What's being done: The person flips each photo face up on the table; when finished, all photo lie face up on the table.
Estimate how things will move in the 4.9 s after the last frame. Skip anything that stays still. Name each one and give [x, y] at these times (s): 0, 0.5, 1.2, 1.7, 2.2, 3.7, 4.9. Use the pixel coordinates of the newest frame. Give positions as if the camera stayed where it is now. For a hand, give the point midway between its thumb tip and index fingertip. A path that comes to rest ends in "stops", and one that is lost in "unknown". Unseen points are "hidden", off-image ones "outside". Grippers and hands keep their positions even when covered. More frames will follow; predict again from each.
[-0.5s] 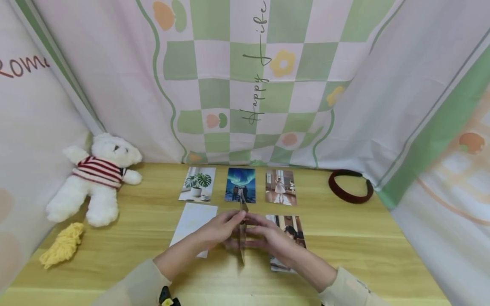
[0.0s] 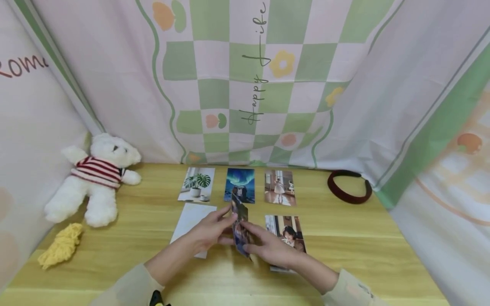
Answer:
dark blue group photo: [240, 224] [239, 230] [240, 239] stops
left hand: [247, 209] [239, 215] [238, 222] [240, 229] [247, 245] [187, 232] [190, 237]
right hand: [251, 230] [250, 244] [253, 256] [252, 256] [252, 254] [217, 229] [226, 224]

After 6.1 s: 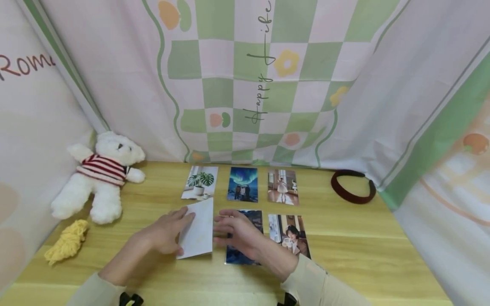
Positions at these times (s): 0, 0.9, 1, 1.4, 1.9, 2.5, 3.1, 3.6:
green palm plant photo: [196, 229] [196, 229] [196, 230] [198, 229] [194, 227] [192, 236] stops
left hand: [201, 233] [214, 215] [214, 214] [213, 218] [198, 213] [191, 221] [196, 230] [197, 232]
right hand: [228, 217] [213, 220] [210, 220] [204, 228] [200, 249] [204, 261] stops

